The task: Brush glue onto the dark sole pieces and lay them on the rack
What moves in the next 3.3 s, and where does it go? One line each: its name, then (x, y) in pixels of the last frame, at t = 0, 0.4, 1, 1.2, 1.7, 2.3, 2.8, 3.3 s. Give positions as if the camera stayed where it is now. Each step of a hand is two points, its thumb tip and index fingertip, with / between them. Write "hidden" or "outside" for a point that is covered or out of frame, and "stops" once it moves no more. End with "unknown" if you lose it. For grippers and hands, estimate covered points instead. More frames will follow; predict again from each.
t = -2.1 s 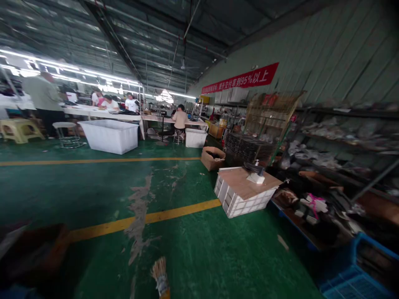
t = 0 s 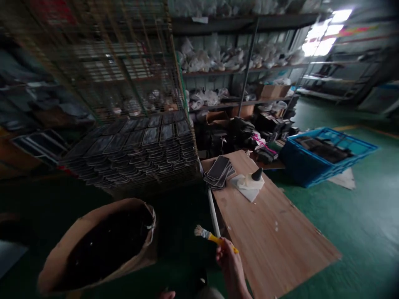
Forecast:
yellow-handled brush: (215, 239) (226, 202) (236, 175) (240, 175) (240, 178) (239, 176) (241, 183) (240, 182)
right hand: (225, 240)/(220, 240) (229, 202)/(230, 207) (236, 172)/(238, 178) (239, 172)/(240, 177) (239, 174)/(240, 179) (237, 174)/(239, 177) (242, 181)/(244, 186) (241, 181)/(243, 185)

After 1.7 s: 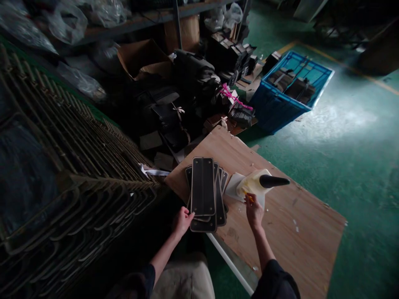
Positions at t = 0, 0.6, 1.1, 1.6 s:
yellow-handled brush: (250, 199) (254, 209) (257, 210) (256, 213)
left hand: (193, 213)/(189, 215) (195, 210)/(190, 213) (196, 211)/(192, 211) (195, 199)/(191, 195)
right hand: (247, 196)/(247, 196) (250, 206)/(251, 205) (260, 210)/(262, 212) (260, 214)/(261, 215)

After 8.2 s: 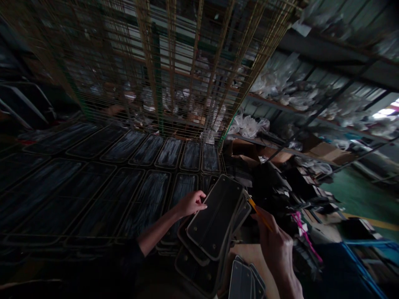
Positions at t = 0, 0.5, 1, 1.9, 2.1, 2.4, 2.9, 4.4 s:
yellow-handled brush: (258, 212) (246, 198) (233, 241) (239, 192) (228, 215) (220, 236) (233, 184) (245, 196)
left hand: (208, 208)/(206, 201) (191, 233)/(193, 215) (190, 234)/(192, 219) (190, 234)/(192, 222) (190, 233)/(192, 222) (188, 231)/(193, 222) (191, 232)/(193, 221) (193, 230)/(193, 222)
right hand: (259, 220)/(258, 210) (245, 199)/(244, 194) (238, 250)/(232, 239) (240, 195)/(239, 191) (231, 219)/(227, 213) (229, 234)/(222, 233) (234, 188)/(232, 184) (248, 204)/(244, 199)

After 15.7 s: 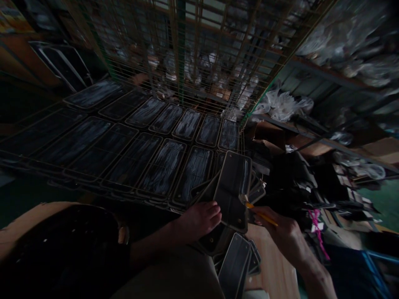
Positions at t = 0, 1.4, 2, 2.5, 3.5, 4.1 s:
yellow-handled brush: (258, 213) (250, 221) (244, 200) (247, 162) (246, 165) (245, 182)
left hand: (216, 223)/(221, 217) (213, 225)/(218, 218) (213, 226)/(209, 226) unknown
right hand: (259, 218)/(253, 209) (256, 226)/(248, 221) (251, 194)/(246, 194) (251, 159)/(247, 162) (248, 168)/(245, 166) (247, 186)/(243, 182)

